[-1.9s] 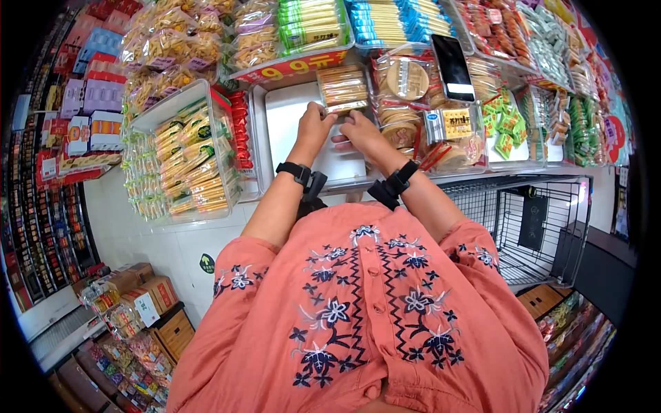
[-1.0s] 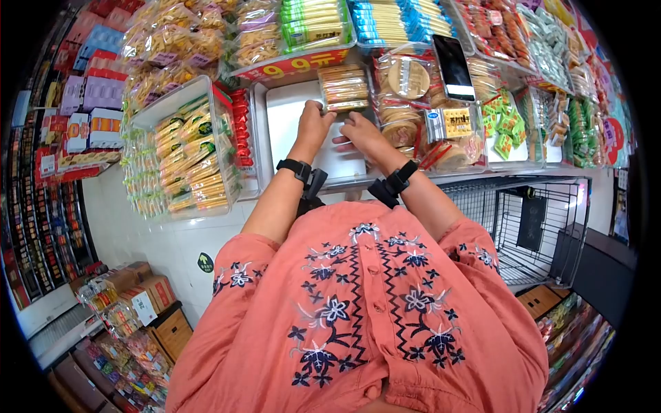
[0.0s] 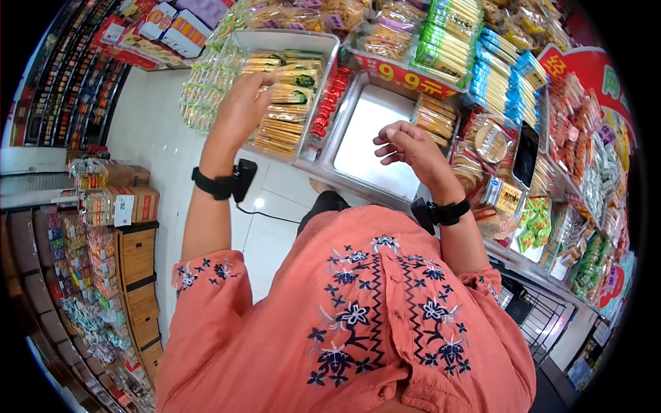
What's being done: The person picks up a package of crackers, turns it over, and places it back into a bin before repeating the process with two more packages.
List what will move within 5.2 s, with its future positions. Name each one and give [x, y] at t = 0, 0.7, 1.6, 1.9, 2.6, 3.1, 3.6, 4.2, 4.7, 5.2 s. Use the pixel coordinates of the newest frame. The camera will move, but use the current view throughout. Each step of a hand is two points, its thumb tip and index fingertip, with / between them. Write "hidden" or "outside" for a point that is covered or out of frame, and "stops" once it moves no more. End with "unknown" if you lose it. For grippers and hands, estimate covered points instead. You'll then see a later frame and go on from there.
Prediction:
green and yellow cracker packet: [290, 96] [287, 95] [327, 98] [364, 116] [378, 117] [381, 118] [383, 122] [389, 140] [423, 140] [431, 140]
left hand: [270, 92]/[272, 80] [259, 95]/[263, 86] [296, 97]/[302, 92] [336, 105]/[344, 103] [348, 99]/[356, 100] [351, 100]/[358, 103] [354, 104]/[360, 105] [375, 139]/[374, 131] [407, 140]/[410, 129] [416, 140]/[416, 127]
right hand: [391, 129]/[383, 136] [389, 132]/[381, 137] [389, 113]/[377, 105] [401, 117]/[386, 109] [414, 122]/[400, 115] [415, 122]/[402, 118] [416, 125]/[403, 123] [417, 154]/[417, 139] [420, 175]/[419, 167] [423, 177]/[421, 170]

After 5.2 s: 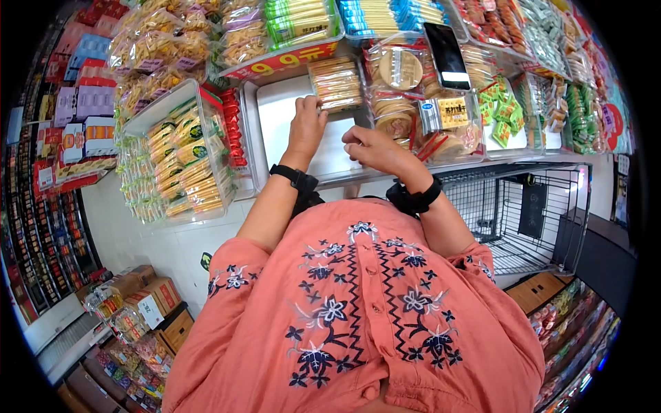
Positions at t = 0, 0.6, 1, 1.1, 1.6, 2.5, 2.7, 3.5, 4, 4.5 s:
green and yellow cracker packet: [192, 153] [192, 153] [192, 153] [192, 153] [192, 153] [192, 153] [192, 153] [170, 154] [221, 145] [258, 127]
left hand: [326, 113]/[318, 101] [327, 113]/[314, 96] [326, 112]/[310, 94] [326, 113]/[309, 94] [316, 119]/[297, 101] [171, 158]/[174, 144] [178, 159]/[180, 145] [157, 169]/[152, 159] [187, 161]/[195, 152] [220, 138]/[230, 131]
right hand: [348, 148]/[346, 141] [348, 149]/[347, 143] [344, 148]/[341, 141] [344, 148]/[340, 141] [324, 150]/[323, 147] [286, 157]/[284, 155] [289, 157]/[287, 154] [285, 150]/[284, 149] [258, 118]/[251, 119] [294, 111]/[285, 113]

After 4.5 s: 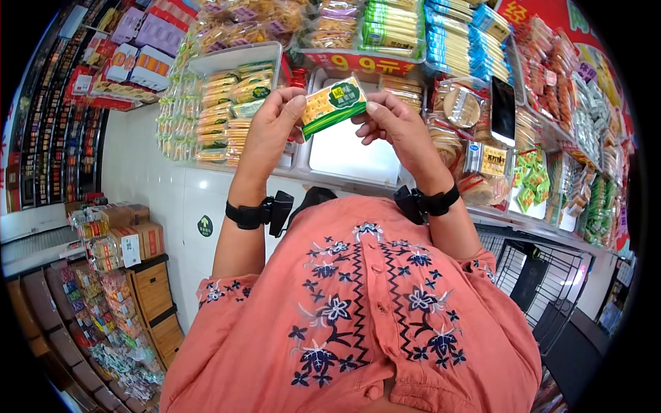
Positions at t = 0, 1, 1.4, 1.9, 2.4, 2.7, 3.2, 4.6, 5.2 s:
green and yellow cracker packet: [334, 105] [345, 109] [350, 108] [362, 129] [396, 128] [398, 127] [398, 126] [392, 128] [392, 128]
left hand: [300, 98]/[307, 97] [324, 117]/[320, 101] [328, 121]/[325, 106] [344, 132]/[343, 121] [379, 132]/[376, 122] [382, 129]/[373, 117] [384, 128]/[375, 114] [358, 136]/[350, 124] [223, 121]/[222, 112]
right hand: [373, 104]/[361, 103] [385, 113]/[376, 103] [389, 115]/[380, 103] [386, 148]/[386, 138] [393, 163]/[393, 154] [393, 156]/[394, 147] [393, 146]/[397, 135] [372, 140]/[367, 140] [344, 139]/[339, 139]

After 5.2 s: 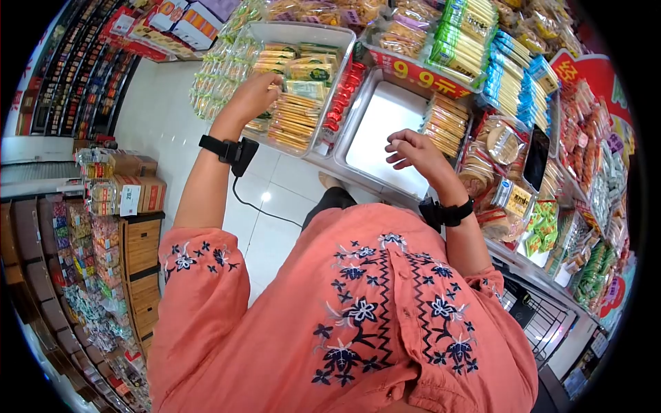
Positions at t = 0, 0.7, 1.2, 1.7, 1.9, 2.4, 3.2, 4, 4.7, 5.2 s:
green and yellow cracker packet: [310, 72] [310, 71] [299, 77] [375, 113] [386, 116] [393, 118] [394, 119] [399, 115] [402, 126] [406, 131]
left hand: [277, 90]/[278, 82] [292, 89]/[293, 81] [278, 78]/[279, 78] [350, 100]/[354, 104] [360, 98]/[366, 106] [362, 103]/[365, 105] [366, 105]/[367, 106] [377, 118]/[379, 103] [379, 109]/[382, 121] [388, 124]/[387, 122]
right hand: [396, 143]/[389, 141] [400, 142]/[392, 141] [396, 130]/[388, 128] [414, 120]/[399, 119] [423, 125]/[410, 125] [429, 128]/[417, 128] [426, 133]/[418, 131] [431, 131]/[425, 118] [445, 122]/[427, 123] [438, 140]/[431, 132]

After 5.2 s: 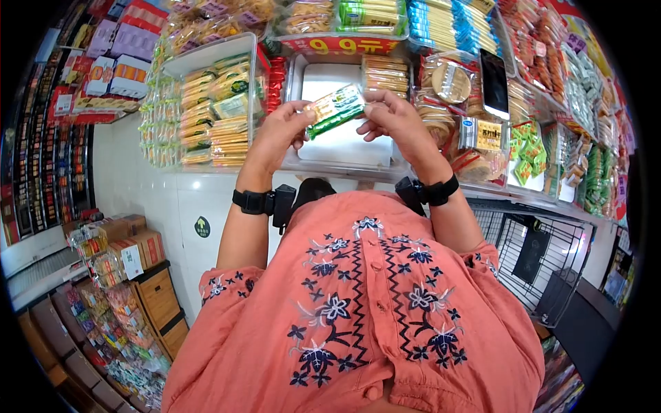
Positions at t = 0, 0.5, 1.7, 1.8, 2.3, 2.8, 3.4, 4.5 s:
green and yellow cracker packet: [335, 110] [348, 108] [376, 119] [380, 116] [388, 113] stops
left hand: [312, 111]/[314, 109] [314, 117]/[315, 105] [351, 122]/[352, 112] [356, 120]/[356, 111] [366, 117]/[359, 109] [366, 119]/[356, 110] [367, 122]/[354, 112] [218, 135]/[217, 123]
right hand: [369, 106]/[362, 100] [382, 113]/[372, 104] [386, 144]/[384, 132] [386, 142]/[385, 129] [388, 136]/[383, 123] [385, 136]/[384, 123] [383, 136]/[381, 131] [322, 118]/[317, 121]

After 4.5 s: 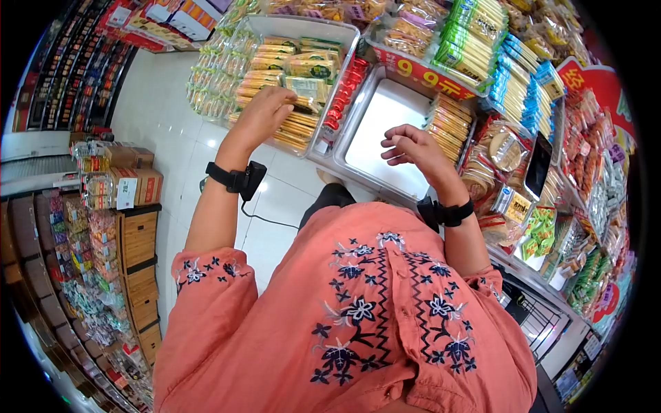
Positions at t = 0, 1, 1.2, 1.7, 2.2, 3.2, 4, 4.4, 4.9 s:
green and yellow cracker packet: [310, 70] [326, 103] [359, 126] [400, 128] [409, 137] [412, 147] [433, 164] stops
left hand: [288, 108]/[292, 98] [313, 92]/[319, 88] [349, 111]/[353, 107] [375, 110]/[379, 112] [390, 130]/[388, 122] [386, 148]/[391, 134] [414, 161]/[417, 150] [416, 161]/[415, 148] [422, 158]/[414, 141]
right hand: [395, 137]/[387, 137] [398, 114]/[382, 115] [404, 111]/[383, 113] [438, 130]/[425, 128] [445, 145]/[435, 136] [435, 165]/[432, 147] [436, 186]/[434, 175] [436, 183]/[434, 171] [435, 181]/[436, 170]

